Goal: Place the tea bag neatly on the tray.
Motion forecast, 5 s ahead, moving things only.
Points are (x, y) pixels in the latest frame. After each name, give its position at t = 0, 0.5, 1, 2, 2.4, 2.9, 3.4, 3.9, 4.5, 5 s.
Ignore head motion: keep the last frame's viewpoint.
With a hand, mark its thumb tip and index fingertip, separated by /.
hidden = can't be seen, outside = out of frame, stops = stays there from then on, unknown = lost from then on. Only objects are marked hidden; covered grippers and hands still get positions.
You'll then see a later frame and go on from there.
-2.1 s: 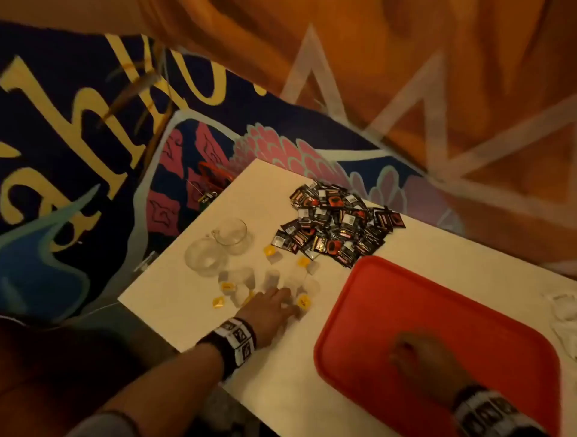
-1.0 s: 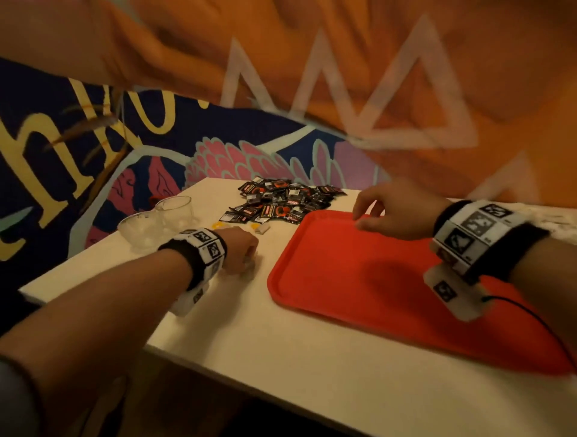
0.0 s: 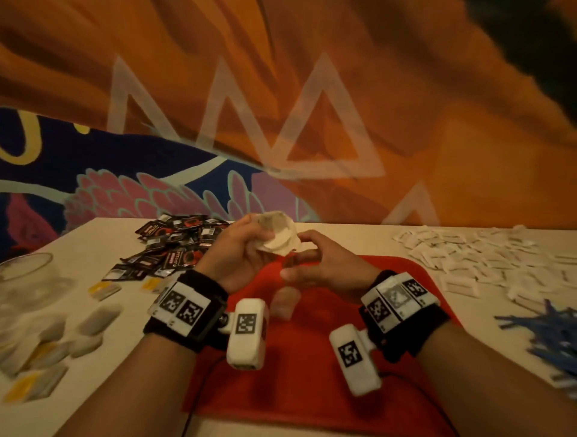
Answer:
bunch of tea bags: (275, 233) (250, 240) (219, 261) (238, 267) (222, 264) (194, 263) (195, 261) (197, 252) (210, 265) hidden
white tea bag: (285, 303) (292, 314) (266, 265) (263, 246) (246, 243) (245, 255) (241, 257) (234, 258) (223, 261) (223, 261)
white tea bag: hidden hidden hidden hidden hidden hidden hidden (198, 264) (217, 233) (228, 245)
left hand: (274, 233)/(283, 216) (245, 244)/(260, 227) (223, 253)/(228, 245) (260, 241)/(263, 240) (238, 229)/(239, 233) (195, 231)/(200, 235) (196, 231)/(201, 235) (191, 222)/(200, 231) (222, 246)/(227, 236) (223, 235)/(229, 237)
right hand: (281, 276)/(285, 245) (271, 275)/(273, 276) (271, 213)/(268, 218) (269, 207)/(280, 202) (250, 244)/(252, 243) (250, 259)/(252, 253) (239, 251)/(254, 252) (191, 280)/(200, 276) (229, 222)/(230, 221) (227, 232)/(226, 227)

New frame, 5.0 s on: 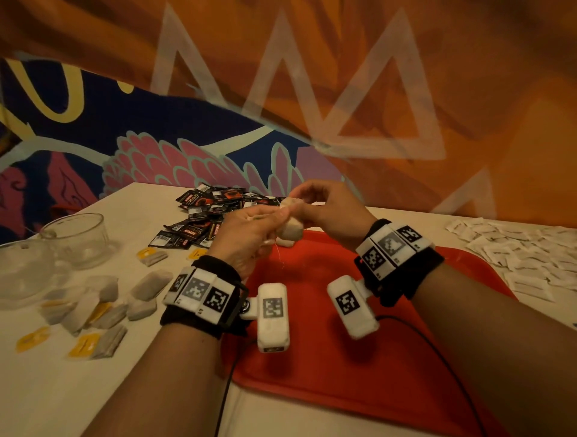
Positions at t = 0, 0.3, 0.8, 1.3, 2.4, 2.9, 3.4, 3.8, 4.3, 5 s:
bunch of tea bags: hidden hidden hidden hidden (298, 244) (299, 251) (296, 264) (296, 264) hidden hidden
white tea bag: (291, 221) (279, 209) (308, 236) (303, 235) (333, 261) stops
white tea bag: hidden hidden hidden hidden hidden (322, 239) (331, 232) (331, 241) (316, 244) (303, 263)
left hand: (286, 209)/(288, 213) (267, 201)/(269, 203) (255, 203)/(258, 202) (262, 208)/(265, 205) (299, 202)/(316, 226) (315, 210)/(326, 226) (329, 234)/(325, 234) (326, 231)/(323, 236) (298, 212)/(298, 217) (283, 212)/(282, 214)
right hand: (288, 206)/(288, 201) (284, 224)/(286, 226) (313, 239)/(318, 245) (312, 245)/(319, 246) (322, 239)/(325, 236) (322, 236)/(321, 240) (335, 217)/(332, 218) (339, 215)/(337, 216) (314, 247)/(321, 251) (301, 265)/(318, 253)

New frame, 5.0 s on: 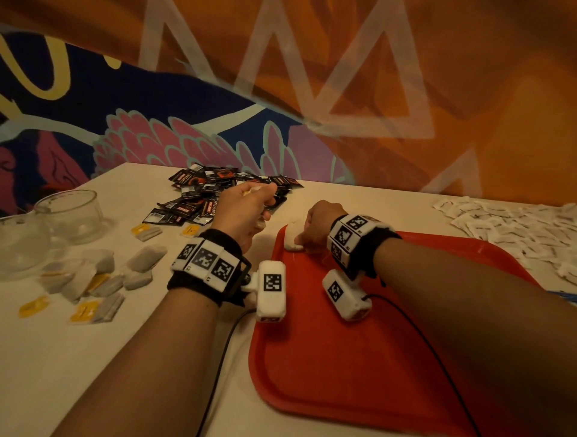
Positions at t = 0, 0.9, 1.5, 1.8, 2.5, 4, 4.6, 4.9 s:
tea bag with yellow tag: hidden hidden (300, 181) (309, 180) (308, 192) (317, 241) stops
left hand: (272, 187)/(272, 189) (275, 164)/(307, 195) (294, 183)/(298, 185) (298, 185)/(298, 180) (292, 177)/(297, 181) (265, 173)/(281, 191) (279, 170)/(300, 193) (289, 191)/(297, 190)
right hand: (291, 240)/(308, 229) (293, 207)/(295, 203) (316, 181)/(317, 174) (311, 183)/(318, 183) (303, 201)/(304, 198) (336, 232)/(340, 233) (277, 216)/(278, 212) (292, 189)/(294, 186)

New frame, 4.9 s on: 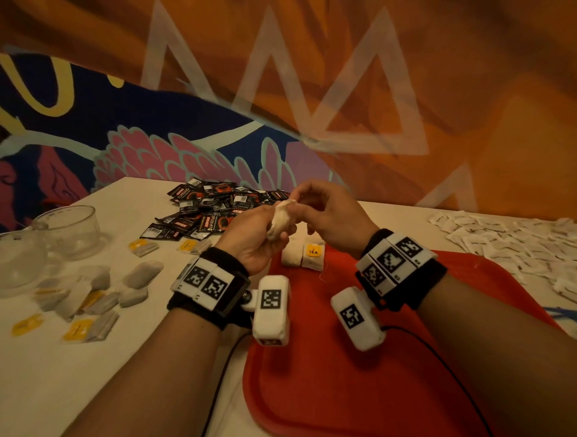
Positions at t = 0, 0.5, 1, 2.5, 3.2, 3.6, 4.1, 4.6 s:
white tea bag: (281, 219) (301, 209) (295, 223) (289, 263) stops
white tea bag: hidden hidden hidden (263, 227) (299, 213) (300, 219) (300, 250) (309, 267)
left hand: (285, 208)/(294, 207) (278, 179)/(296, 205) (280, 199)/(286, 200) (257, 189)/(275, 208) (293, 207)/(299, 214) (297, 209)/(303, 207) (285, 207)/(286, 204) (282, 206)/(283, 205)
right hand: (288, 207)/(290, 204) (302, 190)/(301, 190) (285, 233)/(296, 238) (292, 252)/(298, 249) (297, 208)/(298, 208) (298, 198)/(298, 195) (304, 250)/(315, 258) (309, 270)/(319, 269)

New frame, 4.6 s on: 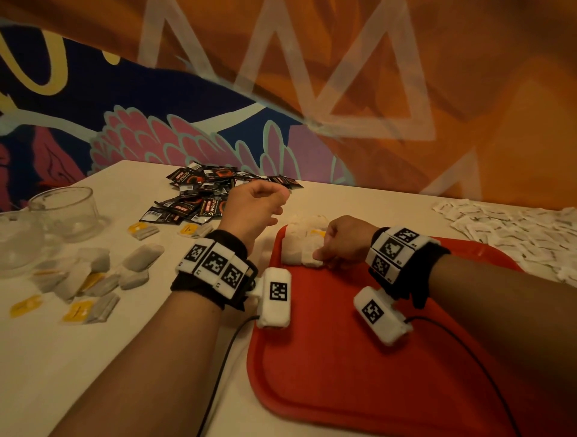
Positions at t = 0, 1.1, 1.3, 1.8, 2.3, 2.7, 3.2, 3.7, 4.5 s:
bunch of tea bags: (93, 281) (93, 281) (93, 281) (105, 284) (116, 288) (147, 277) (215, 205) (315, 200) (285, 201)
left hand: (286, 189)/(288, 188) (283, 191)/(285, 190) (287, 190)/(290, 189) (198, 217)/(189, 219) (105, 311)/(140, 266) (150, 287)/(156, 273) (214, 199)/(210, 195) (305, 198)/(296, 194) (281, 185)/(292, 192)
right hand: (313, 254)/(322, 254) (322, 250)/(326, 238) (322, 248)/(327, 234) (284, 248)/(283, 228) (255, 272)/(250, 245) (256, 270)/(253, 246) (275, 238)/(278, 225) (313, 230)/(318, 193) (331, 213)/(322, 199)

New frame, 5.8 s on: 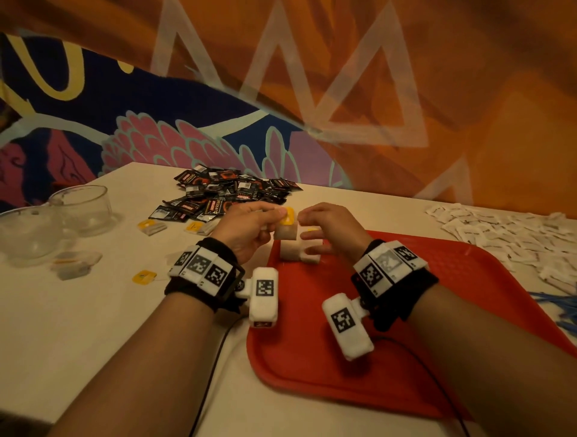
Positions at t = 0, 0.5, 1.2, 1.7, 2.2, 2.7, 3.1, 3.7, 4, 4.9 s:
bunch of tea bags: hidden hidden hidden hidden (294, 234) (293, 224) (292, 217) hidden hidden (275, 223)
tea bag with yellow tag: (287, 223) (292, 241) (290, 257) stops
white tea bag: hidden hidden hidden hidden hidden (322, 211) (324, 217) (311, 229) (313, 256) (311, 255)
left hand: (283, 213)/(286, 211) (279, 216)/(281, 212) (272, 213)/(275, 208) (272, 188)/(277, 206) (306, 196)/(315, 216) (311, 205)/(314, 217) (322, 215)/(322, 221) (297, 198)/(298, 208) (286, 197)/(287, 205) (281, 190)/(294, 203)
right hand: (295, 218)/(294, 216) (295, 242)/(303, 248) (287, 256)/(302, 243) (292, 254)/(293, 251) (296, 230)/(298, 225) (329, 200)/(332, 203) (323, 196)/(325, 192) (308, 238)/(318, 245) (311, 259)/(319, 263) (299, 221)/(311, 222)

